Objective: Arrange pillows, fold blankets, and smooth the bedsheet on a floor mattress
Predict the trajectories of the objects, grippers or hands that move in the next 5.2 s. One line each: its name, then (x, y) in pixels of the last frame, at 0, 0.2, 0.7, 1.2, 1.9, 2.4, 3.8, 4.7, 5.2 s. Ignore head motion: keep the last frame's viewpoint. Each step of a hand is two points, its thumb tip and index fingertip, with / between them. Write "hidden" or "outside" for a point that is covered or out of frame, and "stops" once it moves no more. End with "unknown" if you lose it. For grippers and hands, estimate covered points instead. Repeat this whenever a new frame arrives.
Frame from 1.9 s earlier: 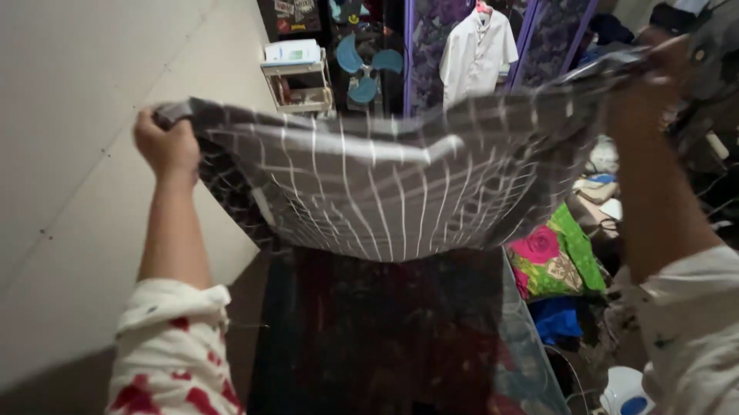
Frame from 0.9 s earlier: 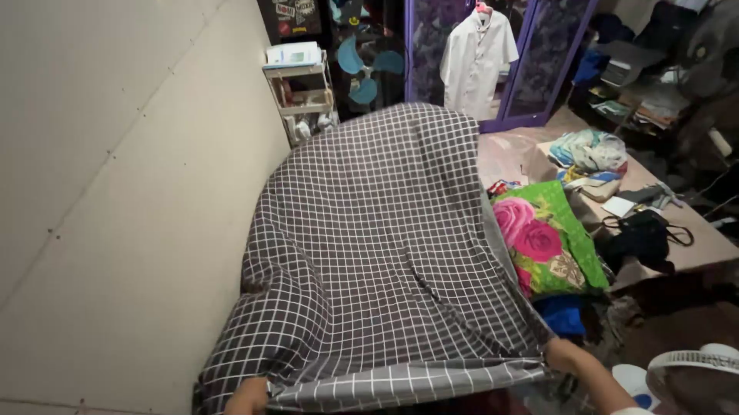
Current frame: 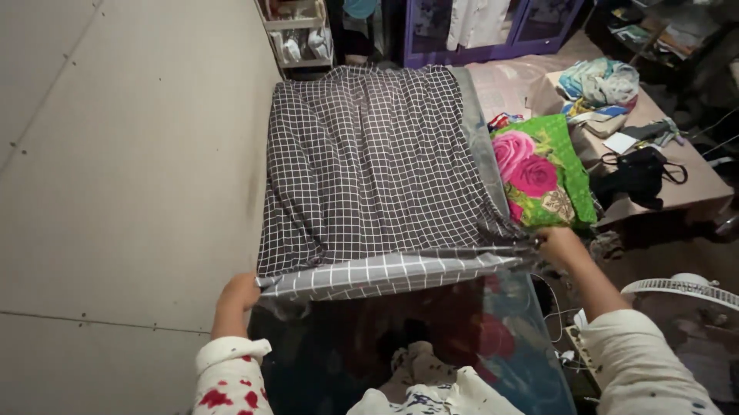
dark grid-patterned bedsheet: (375, 184) (373, 191) (388, 200) (376, 126) (366, 104) (353, 195) (400, 228) (377, 196) (365, 196)
left hand: (256, 286)/(257, 284) (262, 312)/(264, 308) (283, 301)/(284, 298) (205, 114)/(204, 111) (216, 177)/(209, 175) (263, 287)/(262, 285) (256, 383)/(253, 376) (346, 331)/(342, 330) (304, 327)/(313, 336)
right hand: (542, 245)/(534, 233) (535, 280)/(528, 267) (518, 272)/(501, 263) (546, 40)/(538, 28) (519, 121)/(506, 109) (513, 258)/(507, 248) (547, 377)/(545, 366) (335, 329)/(338, 333) (343, 340)/(348, 337)

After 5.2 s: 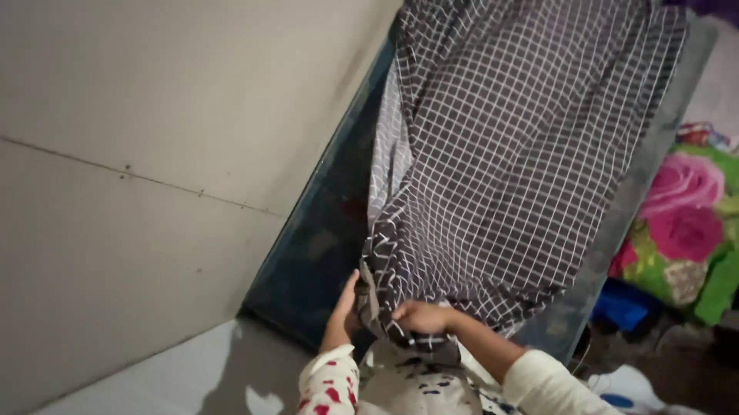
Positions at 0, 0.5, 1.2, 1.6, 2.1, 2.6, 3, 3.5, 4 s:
dark grid-patterned bedsheet: (508, 144) (485, 119) (458, 108) (460, 109) (459, 126) (442, 155) (428, 171) (413, 179) (403, 185)
left hand: (360, 274)/(366, 284) (320, 274)/(313, 270) (350, 272)/(328, 288) (320, 290)/(311, 294) (342, 285)/(325, 286) (331, 292)/(325, 303) (326, 281)/(320, 281) (320, 278)/(308, 276) (309, 282)/(306, 284)
right hand: (400, 326)/(408, 327) (363, 281)/(349, 249) (331, 252)/(331, 246) (342, 256)/(327, 248) (345, 260)/(316, 244) (351, 260)/(333, 249) (342, 260)/(325, 249) (326, 267)/(322, 260) (314, 273)/(317, 263)

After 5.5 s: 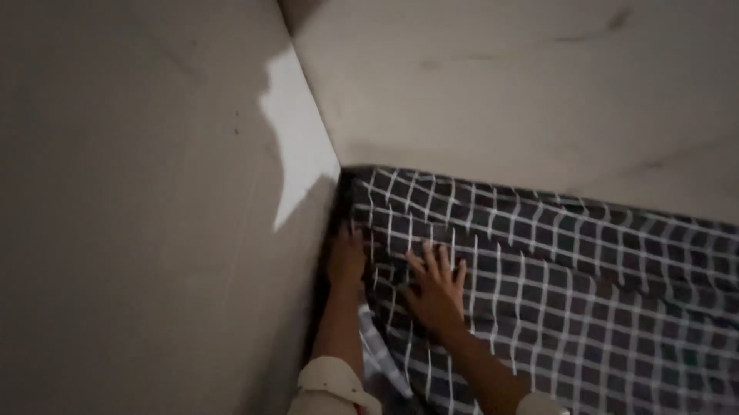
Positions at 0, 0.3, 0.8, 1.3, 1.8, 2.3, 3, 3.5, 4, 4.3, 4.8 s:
dark grid-patterned bedsheet: (566, 300) (568, 316) (590, 349) outside outside outside outside outside outside outside outside
left hand: (360, 233)/(348, 221) (369, 330)/(350, 319) outside outside outside outside outside outside outside outside outside
right hand: (405, 285)/(413, 250) outside/(415, 398) outside outside outside outside outside outside outside outside outside

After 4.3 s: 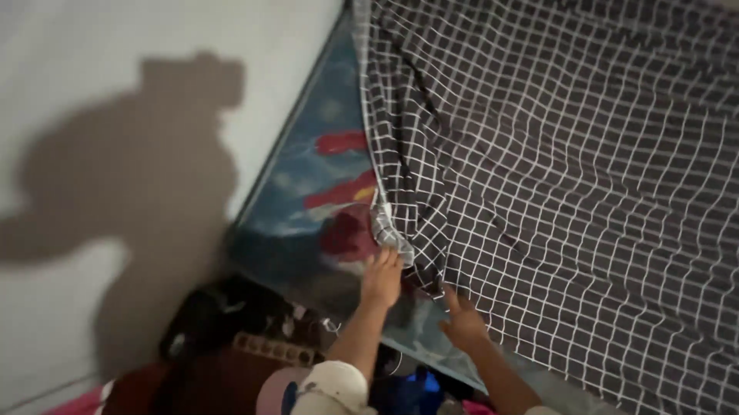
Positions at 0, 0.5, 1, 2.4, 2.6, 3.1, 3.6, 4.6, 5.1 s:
dark grid-patterned bedsheet: (589, 184) (594, 212) (522, 208) (490, 211) (617, 207) stops
left hand: (397, 271)/(398, 258) (419, 233)/(422, 224) (301, 234)/(287, 227) (289, 231)/(282, 230) (370, 278)/(345, 266) (514, 387)/(523, 346) outside outside outside
right hand: (441, 320)/(449, 284) (447, 316)/(448, 311) (445, 349)/(445, 350) (398, 357)/(393, 345) (429, 376)/(428, 362) (526, 408)/(559, 382) outside outside outside

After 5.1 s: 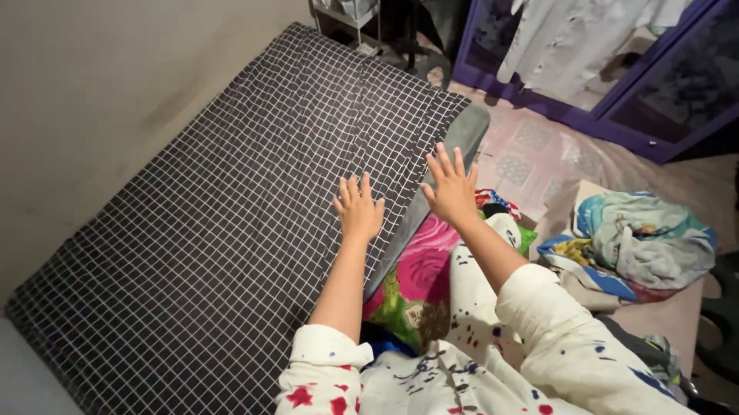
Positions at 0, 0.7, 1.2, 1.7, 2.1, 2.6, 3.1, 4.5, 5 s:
dark grid-patterned bedsheet: (254, 207) (254, 207) (254, 207) (328, 53) (332, 60) (335, 68) (348, 46) (229, 157) (229, 157)
green pillow with pink roses: (430, 274) (430, 274) (430, 274) (430, 274) (430, 274) (430, 274) (430, 274) (430, 262) (434, 258)
left hand: (382, 202)/(363, 175) (400, 159)/(381, 145) (393, 148)/(381, 139) (419, 173)/(417, 175) (424, 178)/(424, 179) (433, 178)/(432, 178) (444, 163)/(428, 153) (418, 275)/(386, 280) (432, 261)/(430, 275)
right hand: (422, 188)/(428, 156) (434, 132)/(424, 110) (420, 110)/(407, 100) (428, 113)/(421, 113) (431, 117)/(433, 115) (448, 118)/(447, 123) (462, 104)/(453, 104) (423, 252)/(407, 241) (437, 236)/(424, 227)

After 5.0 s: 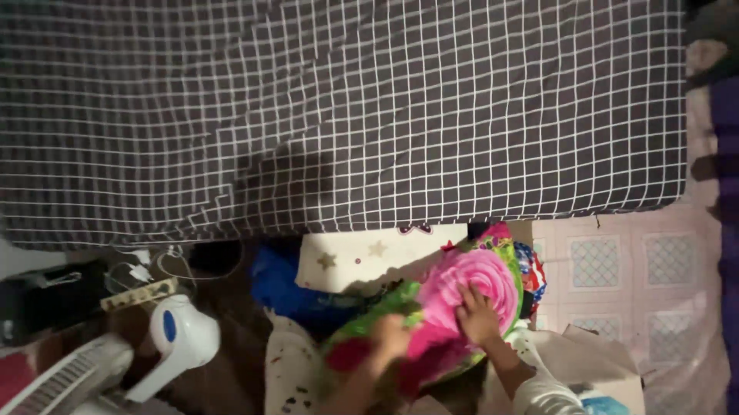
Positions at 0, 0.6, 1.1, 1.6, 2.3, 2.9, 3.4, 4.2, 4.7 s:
green pillow with pink roses: (430, 323) (482, 246) (430, 138) (382, 161) (296, 161) (197, 196) outside outside outside
left hand: (424, 326)/(407, 331) (516, 276)/(510, 272) (531, 151)/(521, 139) (357, 284)/(354, 238) outside outside outside outside (122, 199)/(87, 151)
right hand: (459, 310)/(461, 286) (633, 202)/(650, 155) (560, 36)/(575, 0) (472, 209)/(435, 224) (433, 162)/(407, 167) (212, 107)/(195, 115) outside outside (205, 231)/(217, 173)

